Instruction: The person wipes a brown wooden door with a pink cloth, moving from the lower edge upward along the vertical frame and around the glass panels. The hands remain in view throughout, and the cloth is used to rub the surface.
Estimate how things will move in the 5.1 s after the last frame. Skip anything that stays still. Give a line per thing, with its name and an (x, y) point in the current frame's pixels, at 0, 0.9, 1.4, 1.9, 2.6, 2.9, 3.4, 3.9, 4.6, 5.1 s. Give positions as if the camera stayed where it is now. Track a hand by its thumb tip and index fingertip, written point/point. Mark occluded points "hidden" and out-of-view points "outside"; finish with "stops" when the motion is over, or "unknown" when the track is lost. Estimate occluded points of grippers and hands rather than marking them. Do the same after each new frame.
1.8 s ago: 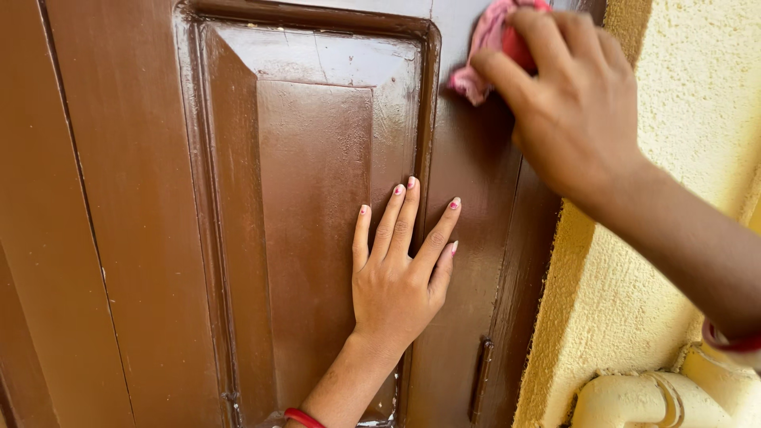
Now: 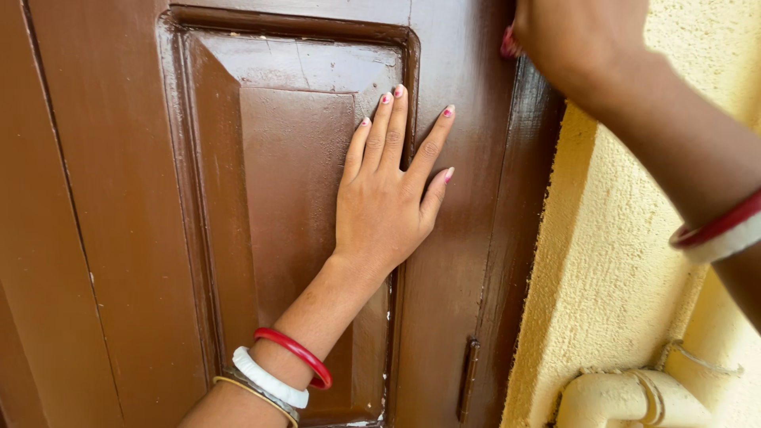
pink and red cloth: (511, 39) (513, 33) (511, 34) outside outside outside outside outside outside outside
left hand: (450, 169)/(450, 108) (429, 120)/(426, 55) (428, 120)/(426, 57) (426, 120)/(425, 57) (409, 84)/(409, 21) (406, 35)/outside outside outside outside outside
right hand: outside/(526, 21) (527, 51)/(511, 13) (506, 32)/(501, 12) outside (498, 20)/outside outside outside outside outside outside

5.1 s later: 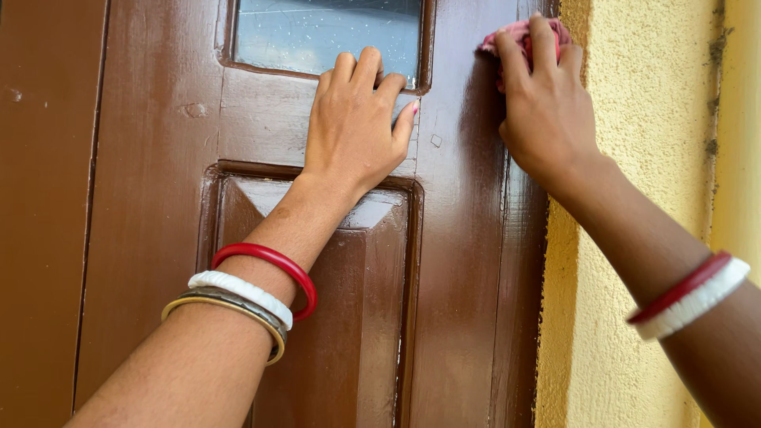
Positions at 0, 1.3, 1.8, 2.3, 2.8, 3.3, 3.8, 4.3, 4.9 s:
pink and red cloth: (523, 45) (523, 60) (512, 43) (514, 52) outside (489, 1) outside (511, 58) (515, 85)
left hand: (417, 104)/(396, 90) (415, 102)/(398, 92) (414, 100)/(397, 90) (412, 100)/(396, 94) (407, 104)/(398, 88) (403, 102)/(395, 87) (405, 102)/(393, 88) (406, 103)/(397, 87) (315, 105)/(313, 70)
right hand: (528, 103)/(504, 37) (533, 108)/(499, 49) (532, 92)/(494, 42) (520, 108)/(498, 46) (531, 25)/outside (516, 51)/(458, 16) (510, 16)/outside (511, 112)/(485, 42) (512, 135)/(500, 66)

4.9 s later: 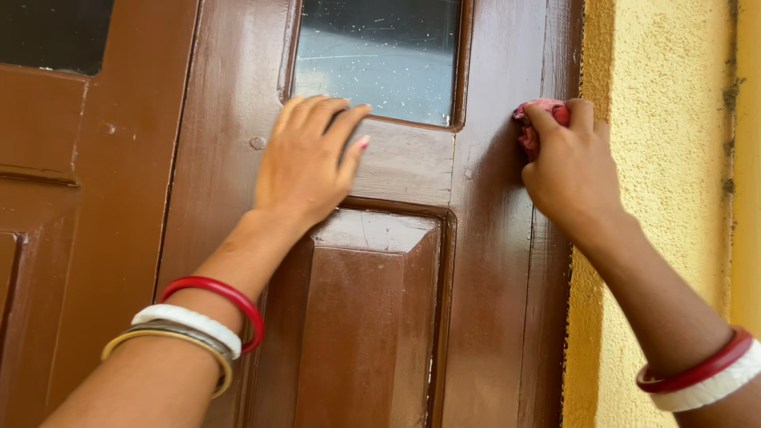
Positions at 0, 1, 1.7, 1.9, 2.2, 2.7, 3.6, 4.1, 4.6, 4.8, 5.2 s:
pink and red cloth: (542, 122) (424, 128) (425, 119) (383, 118) (466, 136) (405, 126) (278, 129) (403, 158) (280, 148) (386, 155) (394, 169)
left hand: (364, 138)/(363, 108) (323, 131)/(343, 104) (325, 131)/(344, 106) (319, 128)/(344, 105) (317, 135)/(343, 107) (313, 137)/(337, 106) (255, 122)/(250, 71) (188, 113)/(207, 60) stops
right hand: (539, 167)/(529, 105) (417, 170)/(414, 120) (410, 160)/(409, 113) (374, 156)/(368, 118) (460, 167)/(453, 128) (393, 159)/(396, 120) (281, 174)/(258, 130) (398, 189)/(390, 145) (287, 188)/(261, 144) (391, 191)/(380, 148) (402, 202)/(391, 152)

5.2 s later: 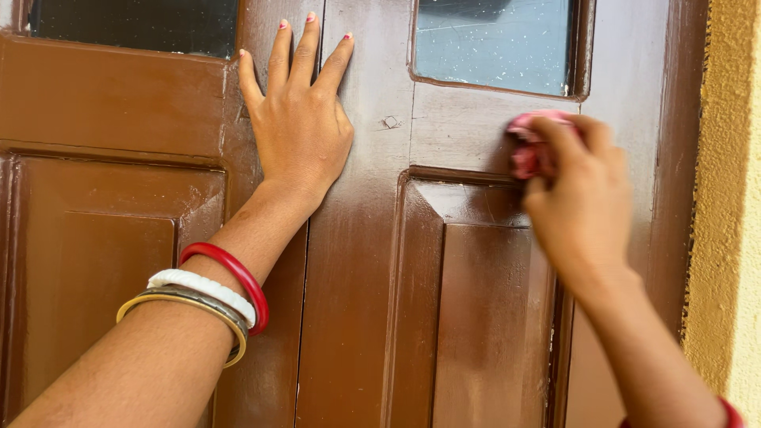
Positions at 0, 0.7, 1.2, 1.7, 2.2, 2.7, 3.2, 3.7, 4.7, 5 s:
pink and red cloth: (537, 143) (603, 155) (457, 106) (500, 74) (539, 83) (450, 72) (536, 80) (452, 74) (446, 34) (451, 17)
left hand: (322, 91)/(346, 40) (319, 92)/(345, 41) (322, 91)/(346, 39) (321, 91)/(347, 41) (317, 93)/(345, 44) (321, 90)/(345, 43) (324, 94)/(346, 44) (324, 92)/(345, 41) (327, 94)/(348, 42) (411, 89)/(421, 48)
right hand: (543, 177)/(536, 125) (613, 176)/(615, 119) (468, 149)/(445, 99) (513, 106)/(522, 56) (561, 104)/(546, 75) (475, 86)/(462, 63) (553, 102)/(555, 77) (470, 89)/(448, 60) (439, 57)/(435, 31) (449, 32)/(441, 6)

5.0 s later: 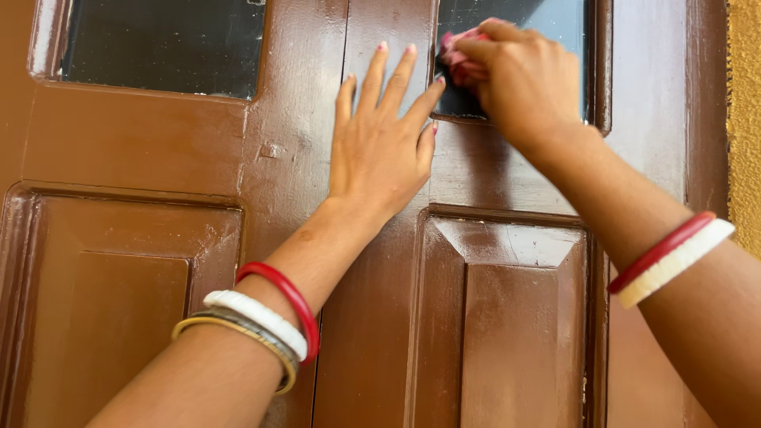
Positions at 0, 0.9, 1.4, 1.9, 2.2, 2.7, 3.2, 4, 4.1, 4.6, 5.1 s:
pink and red cloth: (467, 57) (489, 18) (505, 51) (511, 5) (544, 8) (459, 17) (514, 1) (549, 42) (551, 23) (553, 63) (548, 17)
left hand: (430, 127)/(439, 88) (434, 126)/(441, 115) stops
right hand: (465, 71)/(457, 48) (512, 56)/(479, 22) (507, 92)/(487, 52) (523, 28)/(521, 9) (555, 37)/(563, 9) (470, 64)/(452, 24) (540, 13)/(529, 2) (560, 70)/(550, 48) (560, 53)/(551, 37) (553, 83)/(555, 58) (557, 39)/(564, 24)

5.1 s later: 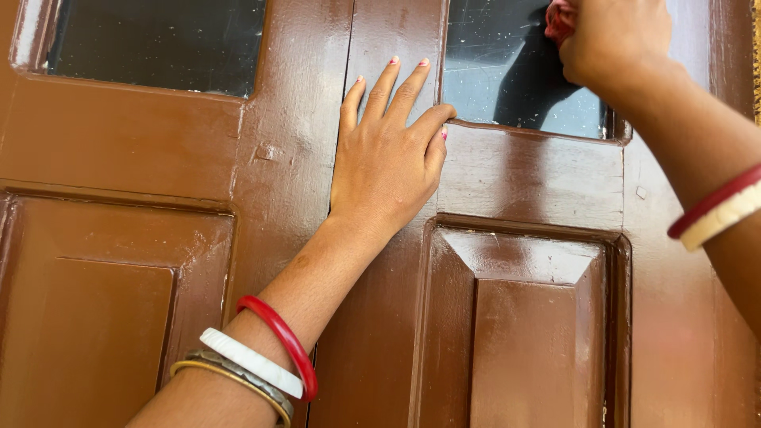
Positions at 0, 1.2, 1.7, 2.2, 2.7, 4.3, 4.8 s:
pink and red cloth: (561, 20) (550, 20) (506, 81) (559, 25) (474, 27) (471, 31) (470, 69)
right hand: (570, 44)/(578, 28) (563, 38)/(562, 23) (519, 112)/(489, 89) (571, 43)/(576, 24) (493, 44)/(474, 28) (491, 49)/(480, 35) (486, 109)/(461, 68)

